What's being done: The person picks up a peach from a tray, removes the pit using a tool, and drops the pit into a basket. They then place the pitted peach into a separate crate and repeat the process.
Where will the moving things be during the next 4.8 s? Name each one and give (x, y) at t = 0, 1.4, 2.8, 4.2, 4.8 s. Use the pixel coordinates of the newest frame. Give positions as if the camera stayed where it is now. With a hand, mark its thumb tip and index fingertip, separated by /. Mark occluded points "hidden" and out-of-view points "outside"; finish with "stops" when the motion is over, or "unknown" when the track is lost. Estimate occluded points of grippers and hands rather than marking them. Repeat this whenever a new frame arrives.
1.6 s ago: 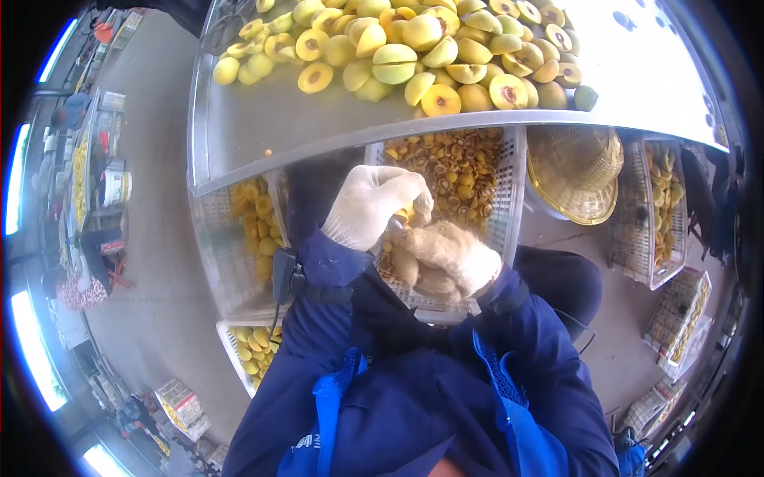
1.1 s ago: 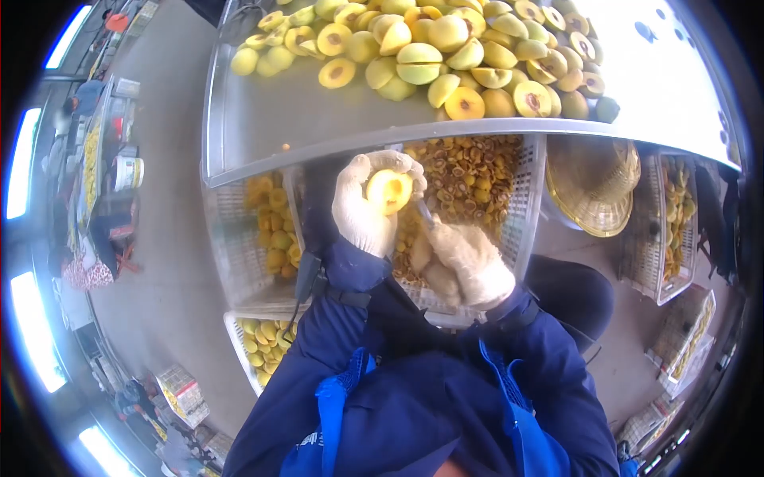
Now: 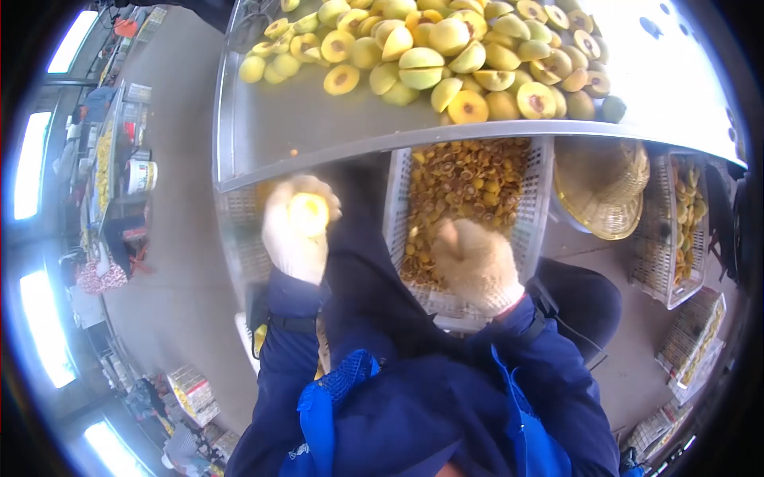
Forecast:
metal loop pitting tool: hidden (460, 190) (431, 207) (466, 210) (469, 171)
yellow peach half: (341, 80) (431, 177) (427, 197) (418, 206) hidden
left hand: (286, 179)/(316, 181) (440, 184)/(439, 154) (399, 175)/(425, 166) (396, 174)/(425, 175) (394, 72)/(375, 63)
right hand: (441, 238)/(442, 233) (462, 208)/(446, 219) (424, 238)/(424, 227) (503, 219)/(471, 246) (481, 180)/(447, 218)

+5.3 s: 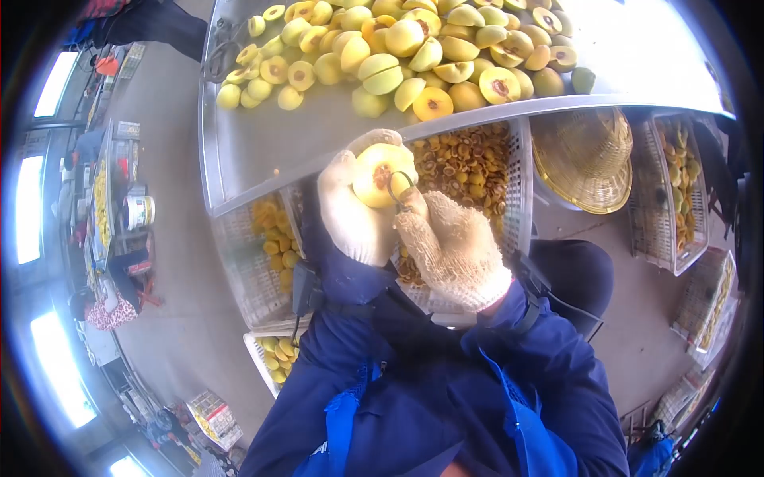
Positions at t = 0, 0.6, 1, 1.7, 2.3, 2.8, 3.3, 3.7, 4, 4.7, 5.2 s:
metal loop pitting tool: (402, 188) (408, 185) (412, 201) (418, 224) (446, 168) (412, 208) (417, 211) (409, 217) (413, 219) (417, 218) (406, 208)
yellow peach half: (382, 175) (406, 177) (418, 192) (389, 188) (420, 208) (392, 210) (395, 219) (385, 215) (392, 219) (390, 223) hidden
left hand: (339, 155)/(386, 137) (364, 172)/(401, 150) (403, 169)/(433, 185) (361, 160)/(405, 161) (434, 221)/(411, 156) (410, 232)/(393, 178) (407, 236)/(400, 193) (403, 233)/(390, 189) (398, 237)/(394, 195) (396, 243)/(394, 203) (297, 96)/(273, 83)
right hand: (402, 219)/(408, 216) (404, 218)/(401, 195) (425, 213)/(424, 256) (439, 229)/(433, 271) (435, 219)/(439, 200) (427, 223)/(431, 213) (426, 227)/(441, 223) (427, 223)/(435, 225) (423, 231)/(438, 239) (430, 224)/(451, 235) (414, 212)/(423, 206)

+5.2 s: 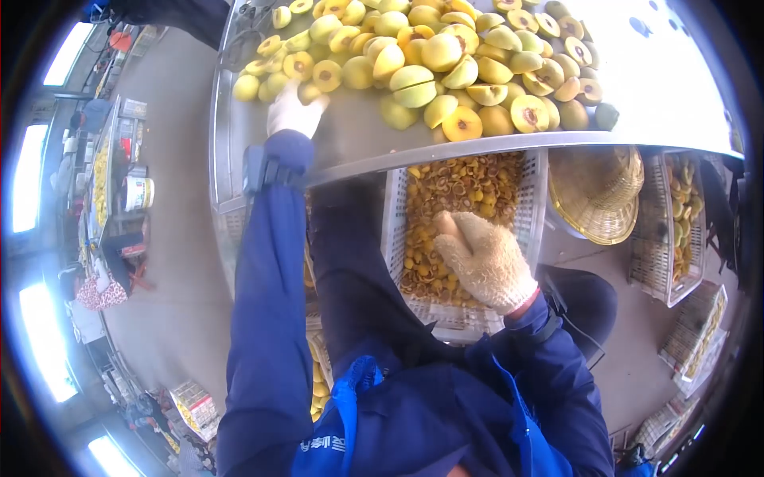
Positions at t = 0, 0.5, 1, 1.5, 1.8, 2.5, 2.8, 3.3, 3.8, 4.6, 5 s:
metal loop pitting tool: (433, 231) (424, 219) (426, 224) (430, 240) (423, 262) (476, 200) (450, 197) (442, 222) (465, 214) (426, 238) (433, 250)
yellow peach half: (308, 92) (373, 194) (418, 213) (427, 223) (424, 226) (288, 214) hidden hidden hidden hidden hidden
yellow peach half: (327, 75) (327, 75) (327, 75) (327, 75) (327, 75) (327, 75) (329, 84) (389, 208) (438, 228) (434, 235) (442, 248)
left hand: (321, 97)/(296, 79) (339, 189)/(372, 156) (381, 215)/(417, 171) (389, 171)/(435, 210) (396, 167)/(436, 213) (304, 227)/(298, 199) (334, 86)/(325, 78) (383, 204)/(381, 167) (395, 215)/(423, 185) (394, 193)/(427, 202) (428, 206)/(447, 231)
right hand: (440, 236)/(448, 229) (433, 239)/(423, 270) (428, 271)/(420, 240) (447, 247)/(430, 285) (440, 271)/(436, 306) (486, 210)/(457, 247) (462, 205)/(442, 251) (449, 239)/(434, 270) (471, 230)/(452, 259) (433, 248)/(427, 271) (442, 258)/(432, 295)

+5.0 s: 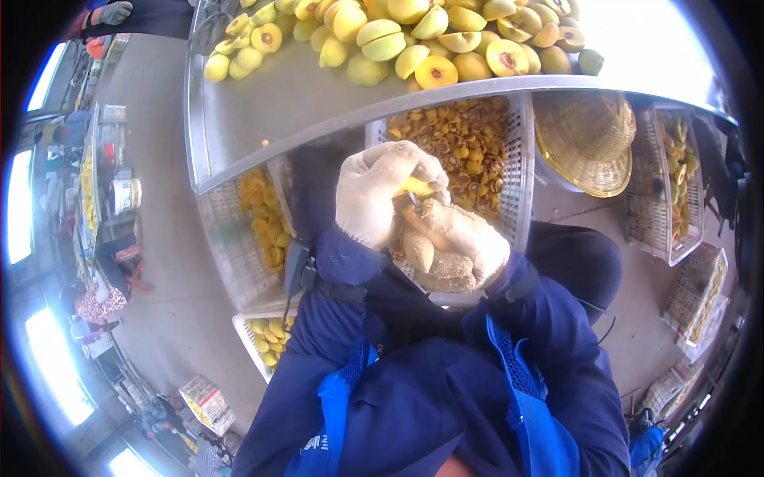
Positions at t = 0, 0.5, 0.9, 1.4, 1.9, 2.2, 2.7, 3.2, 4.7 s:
metal loop pitting tool: (412, 199) (429, 180) (442, 166) (457, 150) (618, 40) outside outside outside (450, 243)
yellow peach half: (414, 186) (436, 202) (319, 173) hidden hidden hidden hidden hidden hidden
pile of peach halves: (424, 33) (424, 33) (424, 33) (424, 33) (424, 33) (416, 31) (383, 38) (370, 50) (382, 70)
left hand: (398, 146)/(423, 175) (435, 196)/(443, 196) (270, 151)/(308, 149) (252, 204)/(254, 198) (220, 42)/(213, 38) (237, 40)/(238, 27) outside outside (385, 254)/(423, 241)
right hand: (423, 207)/(415, 248) (442, 202)/(419, 217) (438, 171)/(431, 192) (466, 154)/(441, 195) (621, 30)/(622, 35) outside outside outside (437, 278)/(432, 270)

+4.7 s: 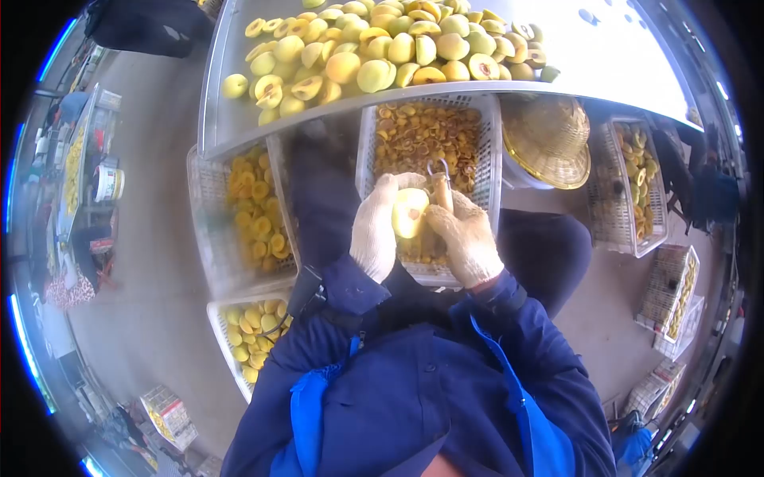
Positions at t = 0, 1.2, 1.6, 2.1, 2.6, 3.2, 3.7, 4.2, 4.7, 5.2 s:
metal loop pitting tool: (439, 179) (394, 162) (394, 169) (407, 154) (399, 167) (402, 165) (399, 169) hidden hidden hidden
yellow peach half: (411, 212) (384, 158) (389, 163) (396, 154) (397, 161) (401, 157) (400, 160) (400, 165) (399, 177) (403, 180)
left hand: (388, 183)/(417, 180) (362, 140)/(394, 137) (370, 147)/(397, 143) (382, 129)/(402, 133) (383, 133)/(401, 148) (393, 130)/(406, 145) (400, 131)/(412, 160) (401, 149)/(412, 164) (410, 156)/(408, 179) (408, 164)/(411, 179)
right hand: (430, 206)/(424, 208) (399, 174)/(401, 181) (396, 182)/(399, 184) (411, 157)/(402, 188) (406, 169)/(403, 212) (406, 164)/(400, 207) (406, 168)/(404, 213) (403, 172)/(401, 215) (397, 182)/(401, 225) (401, 182)/(397, 217)

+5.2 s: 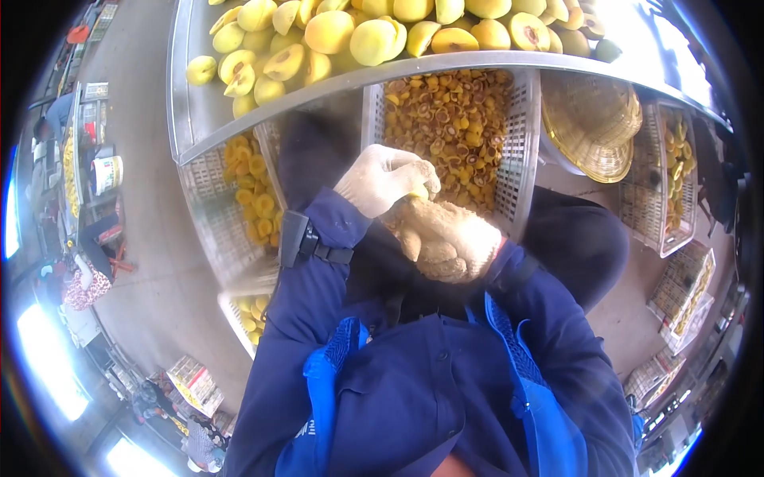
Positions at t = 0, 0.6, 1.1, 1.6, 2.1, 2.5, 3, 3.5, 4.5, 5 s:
metal loop pitting tool: hidden (423, 187) (412, 165) (385, 168) (393, 172) (406, 173) (415, 188) (421, 170) (417, 167) (429, 169)
yellow peach half: (419, 191) (251, 187) hidden hidden hidden hidden hidden hidden hidden hidden
yellow peach half: (236, 66) (236, 66) (238, 85) (377, 159) (398, 162) (398, 158) (410, 172) (374, 167) hidden hidden
left hand: (425, 171)/(429, 186) (235, 155)/(227, 147) (257, 87)/(241, 67) (373, 175)/(375, 118) (368, 129)/(402, 133) (338, 113)/(392, 113) (375, 124)/(423, 156) (326, 134)/(382, 135) (397, 145)/(404, 132) (409, 177)/(411, 145)
right hand: (415, 200)/(410, 245) (432, 187)/(416, 230) (423, 174)/(405, 216) (393, 195)/(398, 197) (398, 197)/(402, 206) (426, 172)/(407, 234) (431, 186)/(415, 242) (421, 182)/(408, 218) (414, 183)/(415, 180) (416, 192)/(424, 195)

